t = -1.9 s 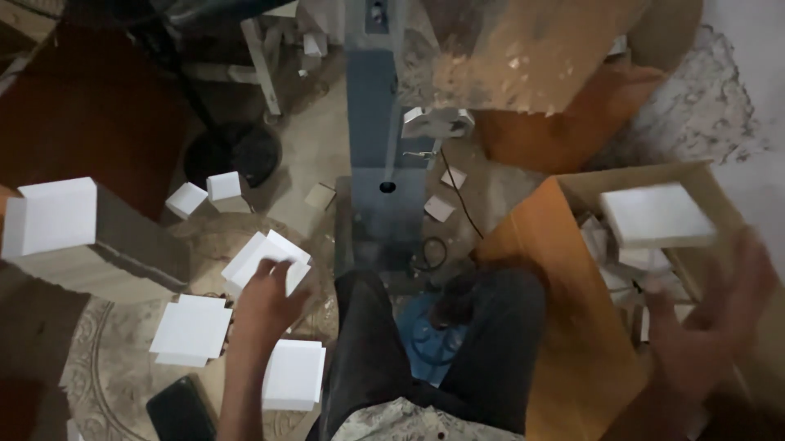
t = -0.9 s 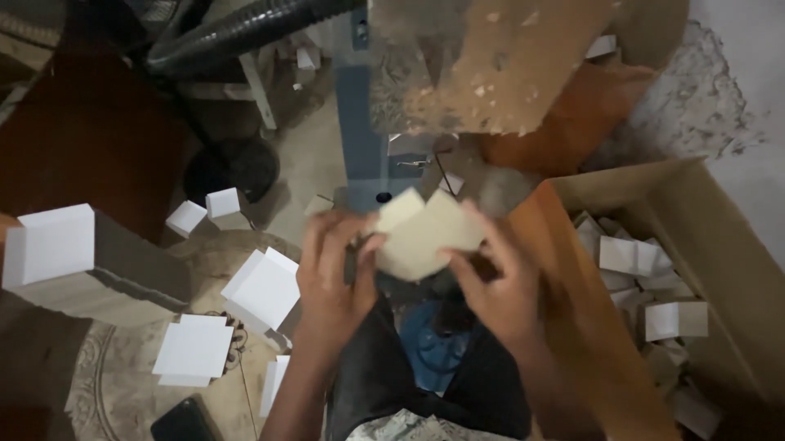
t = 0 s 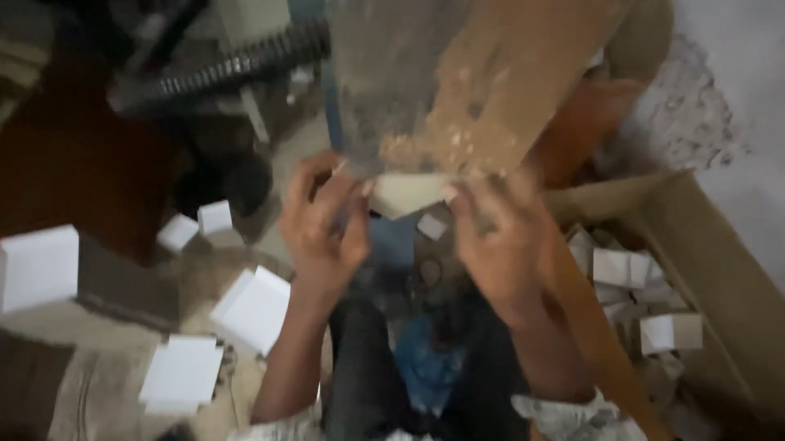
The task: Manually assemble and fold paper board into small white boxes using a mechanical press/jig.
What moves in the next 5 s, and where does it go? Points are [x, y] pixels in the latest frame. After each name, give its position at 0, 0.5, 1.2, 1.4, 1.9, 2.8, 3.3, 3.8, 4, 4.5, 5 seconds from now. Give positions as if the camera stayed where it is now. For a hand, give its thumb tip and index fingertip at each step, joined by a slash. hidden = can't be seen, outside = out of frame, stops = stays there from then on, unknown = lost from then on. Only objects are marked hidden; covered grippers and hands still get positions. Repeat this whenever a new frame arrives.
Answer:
small white paperboard box: [408, 194] [409, 234] [403, 254] [393, 245] [397, 260] [389, 401] hidden hidden hidden hidden hidden
small white paperboard box: hidden hidden hidden hidden hidden [244, 347] [259, 317] [401, 264] [406, 209] [427, 208] [410, 195]
left hand: [366, 194]/[361, 177] [392, 228]/[408, 217] [387, 229]/[404, 205] [364, 205]/[356, 190] [379, 241]/[344, 179] [380, 409]/[374, 294] [274, 345]/[277, 343] [366, 267]/[351, 239] [363, 193]/[356, 174] [396, 217]/[410, 199] [360, 190]/[361, 173]
right hand: [448, 198]/[465, 178] [445, 215]/[458, 180] [440, 226]/[456, 187] [436, 207]/[453, 183] [442, 226]/[449, 198] [470, 391]/[481, 281] [573, 329]/[638, 293] [427, 276]/[441, 233] [445, 202]/[466, 178] [453, 208]/[456, 185] [448, 191]/[461, 189]

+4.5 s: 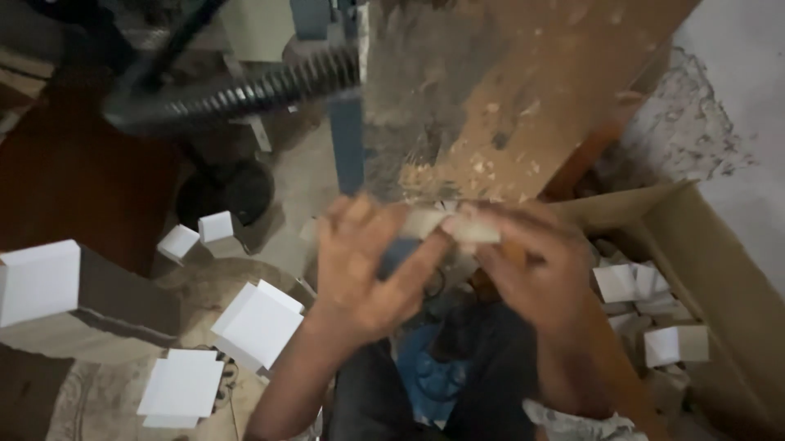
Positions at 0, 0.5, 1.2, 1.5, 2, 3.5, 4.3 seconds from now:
small white paperboard box: [446, 227] [427, 209] [422, 218] [429, 331] hidden hidden hidden
short stack of white box blanks: outside outside outside outside outside hidden [282, 416]
left hand: [413, 235]/[431, 220] [375, 205]/[378, 188] [395, 248]/[410, 231] [394, 238]/[381, 214] [389, 393]/[390, 390] [299, 420]/[265, 409] [310, 423]/[312, 392]
right hand: [471, 224]/[475, 200] [464, 203]/[477, 202] [462, 223]/[478, 193] [463, 224]/[480, 211] [535, 321]/[536, 310] [532, 406]/[531, 406] [545, 373]/[544, 364]

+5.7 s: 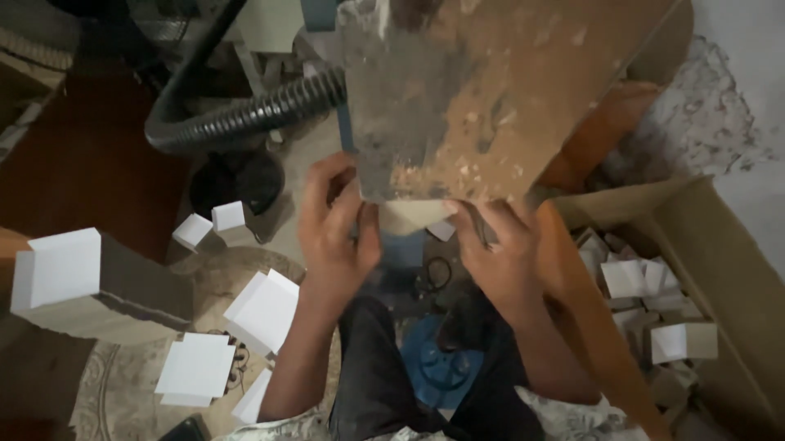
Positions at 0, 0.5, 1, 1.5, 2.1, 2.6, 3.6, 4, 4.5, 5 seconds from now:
small white paperboard box: [411, 216] [417, 207] [422, 206] [411, 218] [443, 226] [416, 214] [422, 224] [438, 290] [492, 291] [674, 281]
small white paperboard box: hidden hidden hidden hidden hidden hidden hidden [253, 336] [253, 336] [267, 312]
left hand: [369, 200]/[365, 178] [366, 204]/[368, 191] [369, 221]/[377, 205] [364, 210]/[358, 199] [387, 259]/[407, 243] [365, 219]/[364, 205] [377, 252]/[345, 190] [394, 360]/[359, 244] [386, 377]/[364, 274] [281, 337]/[281, 332]
right hand: [451, 213]/[469, 194] [453, 200]/[460, 185] [453, 215]/[460, 192] [454, 212]/[466, 200] [454, 240]/[457, 208] [454, 214]/[470, 190] [455, 243]/[464, 215] [469, 343]/[480, 281] [528, 364]/[552, 274] [577, 329]/[607, 298]

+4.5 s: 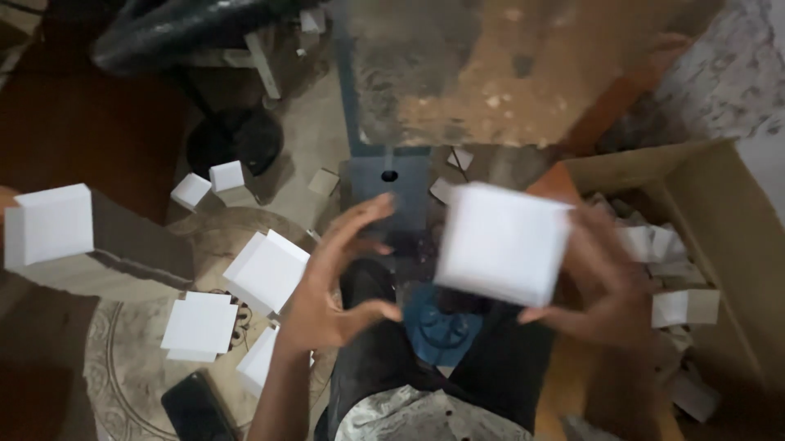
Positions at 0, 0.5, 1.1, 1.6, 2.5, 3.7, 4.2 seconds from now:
small white paperboard box: [503, 244] [677, 238] stops
small white paperboard box: [267, 269] [271, 267] [418, 212] [428, 144] [460, 145] [432, 164] [430, 163]
left hand: [399, 320]/[378, 218] [286, 292]/[285, 288] [379, 209]/[365, 197] [378, 133]/[378, 104] [402, 171]/[418, 142] [380, 171]/[376, 145] [381, 171]/[377, 140]
right hand: [537, 314]/[567, 225] [583, 286]/[616, 255] [441, 229]/[459, 178] [477, 148]/[480, 144] [484, 155]/[513, 107] [466, 166]/[477, 138] [466, 166]/[474, 139]

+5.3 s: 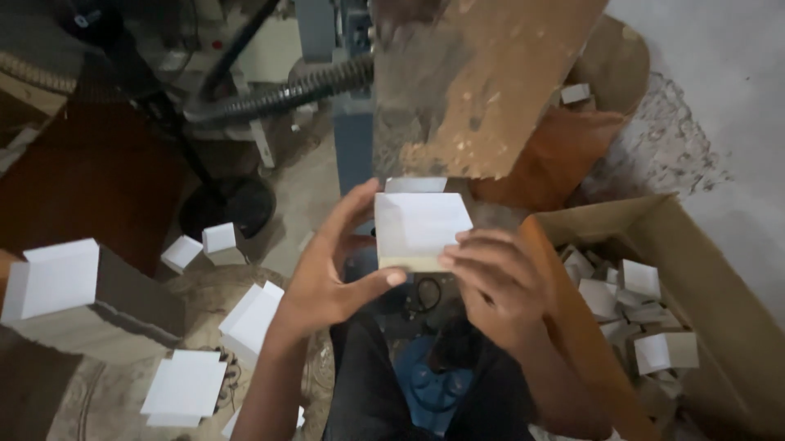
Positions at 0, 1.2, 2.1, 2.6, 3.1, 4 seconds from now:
small white paperboard box: [422, 229] [614, 288] stops
small white paperboard box: [251, 318] [395, 291] [425, 181] [415, 182] [407, 194] [415, 187]
left hand: [401, 276]/[371, 184] [353, 286]/[353, 275] [389, 199]/[395, 181] [399, 210]/[402, 192] [369, 188]/[366, 172] [391, 217]/[359, 158]
right hand: [447, 267]/[445, 257] [415, 305]/[431, 253] [456, 196]/[470, 173] [453, 196]/[462, 176] [445, 189]/[457, 176] [447, 206]/[457, 181]

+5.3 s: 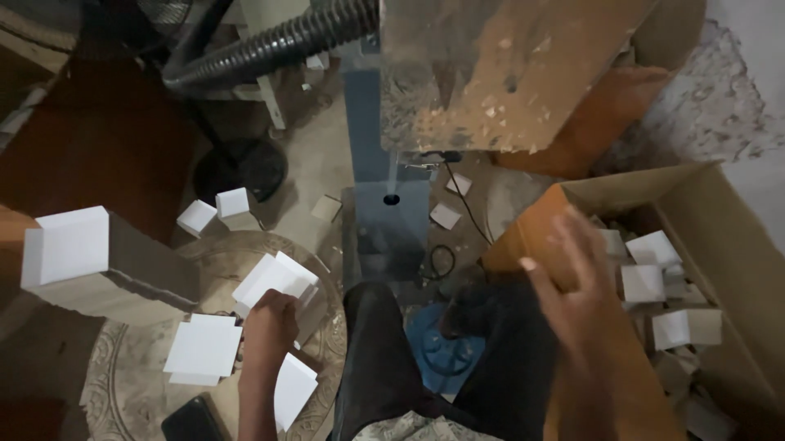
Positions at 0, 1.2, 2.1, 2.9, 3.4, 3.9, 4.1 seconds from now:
small white paperboard box: [275, 282] [421, 177] [421, 180] [416, 186] [422, 194] [421, 210] [434, 261]
left hand: [292, 304]/[295, 302] [377, 167]/[371, 154] [375, 168]/[368, 151] [368, 184]/[364, 165] [378, 188]/[376, 171] [406, 258]/[363, 161] [401, 332]/[357, 203]
right hand: [526, 265]/[557, 220] [463, 170]/[475, 160] [463, 170]/[470, 160] [450, 180]/[467, 157] [459, 189]/[477, 161] [463, 239]/[466, 220] [459, 311]/[473, 257]

